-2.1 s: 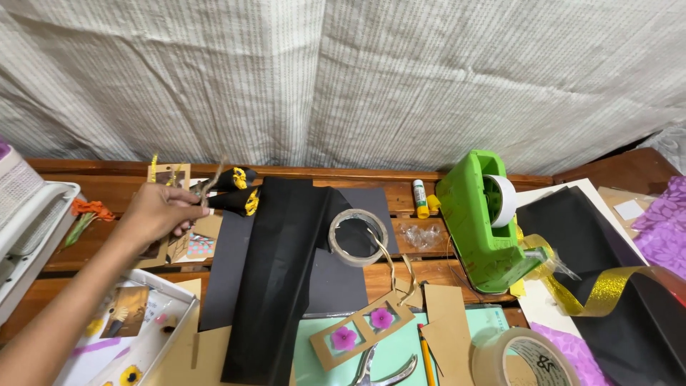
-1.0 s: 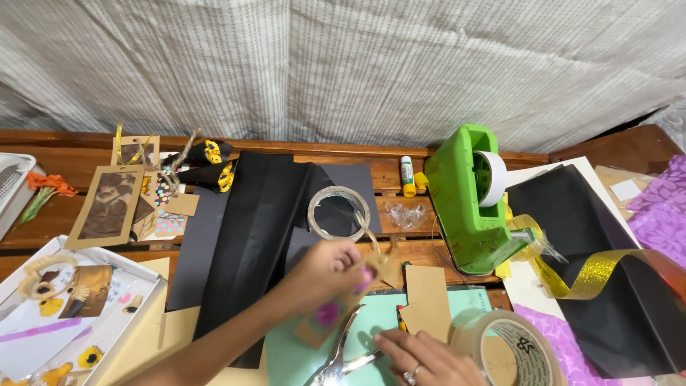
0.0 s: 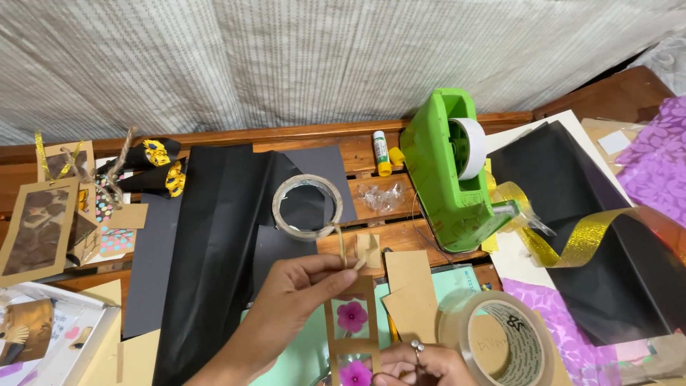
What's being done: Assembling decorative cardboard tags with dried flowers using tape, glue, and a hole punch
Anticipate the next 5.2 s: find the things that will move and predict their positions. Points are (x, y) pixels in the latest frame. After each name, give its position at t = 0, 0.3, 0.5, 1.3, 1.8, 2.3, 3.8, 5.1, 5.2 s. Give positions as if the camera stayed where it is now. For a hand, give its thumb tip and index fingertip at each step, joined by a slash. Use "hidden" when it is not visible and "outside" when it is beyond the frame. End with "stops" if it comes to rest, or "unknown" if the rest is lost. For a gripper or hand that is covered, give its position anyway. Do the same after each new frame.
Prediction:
cardboard tag with two pink flowers: (353, 345) (352, 359) (361, 373) (360, 383) (361, 381) (362, 379) (373, 370) stops
left hand: (353, 273)/(367, 260) (359, 296)/(369, 282) (387, 333)/(387, 323) (394, 338)/(374, 370) (402, 351)/(398, 371) (393, 346)/(394, 344) (373, 312)/(372, 324) (392, 332)/(374, 320) (391, 331)/(375, 313)
right hand: (375, 382)/(366, 359) (384, 376)/(372, 344) (415, 347)/(402, 318) (413, 338)/(408, 337) (407, 351)/(406, 327) (392, 369)/(383, 372) (408, 332)/(406, 335) (399, 357)/(395, 339) (398, 365)/(397, 345)

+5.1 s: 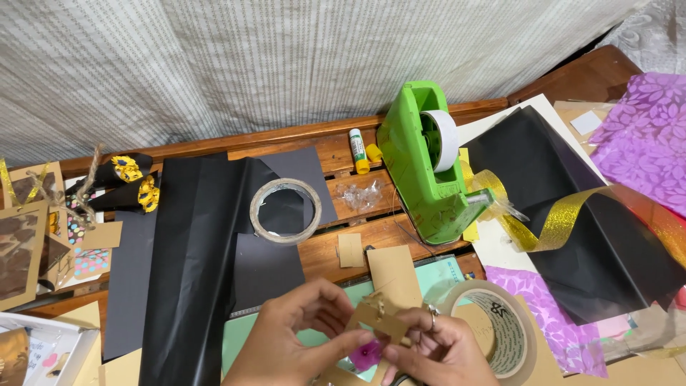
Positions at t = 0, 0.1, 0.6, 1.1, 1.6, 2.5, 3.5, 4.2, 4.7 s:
cardboard tag with two pink flowers: (359, 362) (358, 364) (353, 370) (350, 378) (357, 377) (343, 376) (345, 381) (348, 375) (361, 376)
left hand: (371, 331)/(354, 320) (371, 330)/(356, 313) (375, 335)/(379, 334) (372, 337)/(376, 343) (371, 347)/(376, 342) (368, 334)/(375, 334) (380, 344)/(381, 351) (371, 329)/(373, 334) (367, 322)/(364, 326)
right hand: (384, 354)/(380, 336) (383, 362)/(381, 343) (375, 369)/(374, 350) (387, 354)/(382, 351) (390, 347)/(382, 347) (397, 324)/(385, 312) (380, 348)/(372, 336) (387, 347)/(367, 332) (387, 351)/(387, 355)

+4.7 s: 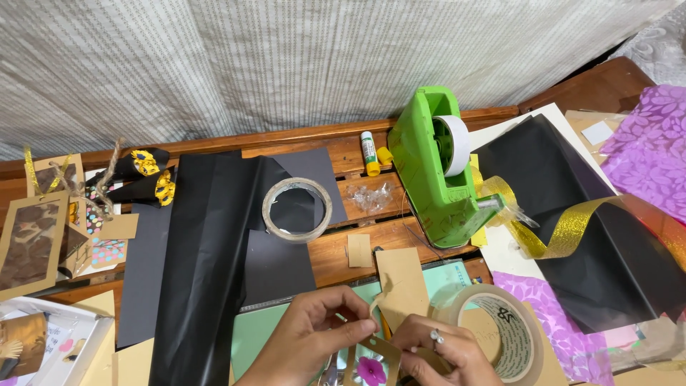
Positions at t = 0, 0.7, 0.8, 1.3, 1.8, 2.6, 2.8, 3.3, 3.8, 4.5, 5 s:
cardboard tag with two pink flowers: (370, 375) (363, 376) (364, 379) (379, 383) (369, 369) (385, 374) (384, 348) (347, 299) (350, 300) (350, 310) (353, 311)
left hand: (377, 322)/(373, 327) (385, 339)/(390, 334) (386, 348)/(394, 348) (389, 365)/(386, 373) (375, 319)/(375, 319) (369, 319)/(369, 323) (347, 291)/(349, 293) (289, 238)/(298, 242) (286, 233)/(299, 241) (291, 235)/(311, 245) (289, 232)/(303, 248)
right hand: (395, 352)/(395, 356) (395, 342)/(386, 334) (397, 340)/(389, 335) (406, 343)/(400, 326) (402, 349)/(390, 324) (399, 343)/(389, 356) (392, 362)/(375, 355) (406, 333)/(393, 367) (408, 330)/(395, 365) (391, 367)/(392, 374) (396, 363)/(408, 376)

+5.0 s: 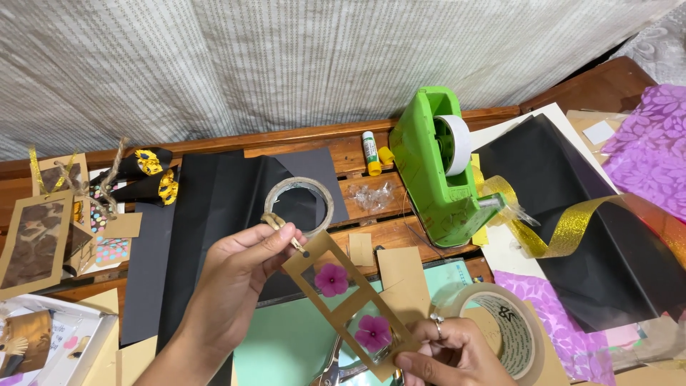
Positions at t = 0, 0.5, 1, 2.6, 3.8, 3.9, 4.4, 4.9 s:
cardboard tag with two pink flowers: (352, 307) (363, 282) (362, 288) (366, 317) (339, 332) (336, 330) (321, 357) (318, 355)
left hand: (289, 228)/(303, 244) (314, 246)/(349, 240) (314, 249)/(343, 249) (347, 289)/(351, 305) (314, 255)/(356, 256) (307, 250)/(351, 255) (284, 237)/(327, 253) (240, 211)/(271, 221)
right hand: (394, 358)/(406, 371) (402, 335)/(412, 359) (400, 337)/(410, 360) (383, 375)/(403, 370) (385, 372)/(412, 376) (384, 380)/(410, 373) outside outside

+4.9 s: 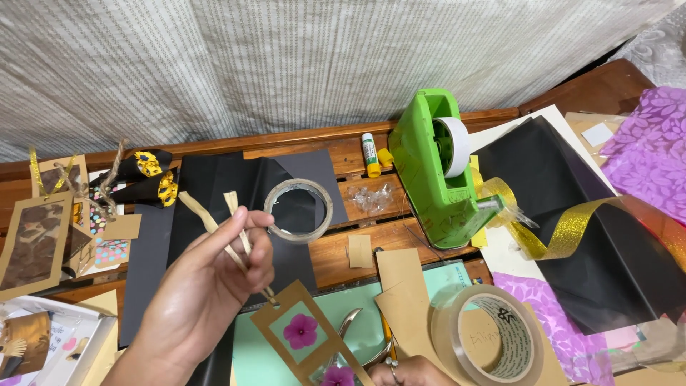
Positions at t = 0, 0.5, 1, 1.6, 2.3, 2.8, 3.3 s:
cardboard tag with two pink flowers: (317, 356) (315, 358) (314, 363) (321, 348) (362, 290) (17, 126) (85, 230)
left hand: (240, 213)/(271, 223) (218, 200)/(235, 222) (192, 192)/(206, 214) (96, 177)/(128, 174) (355, 273)/(370, 275) (28, 118)/(32, 91) (78, 217)/(71, 199)
right hand: outside outside outside (379, 385)/(377, 383) (390, 345)/(383, 361) (391, 339)/(364, 327) (390, 341)/(365, 327)

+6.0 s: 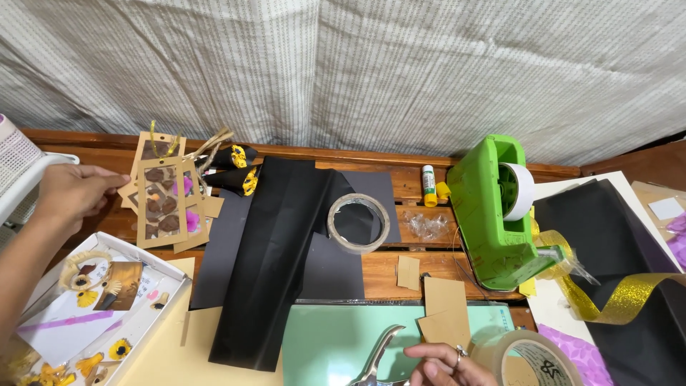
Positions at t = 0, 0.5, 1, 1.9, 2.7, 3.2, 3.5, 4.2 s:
metal hole punch: (374, 367) (374, 367) (374, 367) (367, 272) stops
small orange flower: hidden (184, 210) (280, 336) (328, 345) (367, 375) (358, 368) (368, 366) (364, 356)
black-handled scissors: hidden hidden hidden hidden (422, 355) (406, 365) (407, 364) (400, 361)
left hand: (129, 177)/(123, 180) (173, 203)/(182, 213) (271, 321)/(282, 328) (320, 330)/(330, 338) (359, 364)/(369, 367) (354, 350)/(360, 357) (353, 363)/(364, 357) (361, 363)/(357, 347)

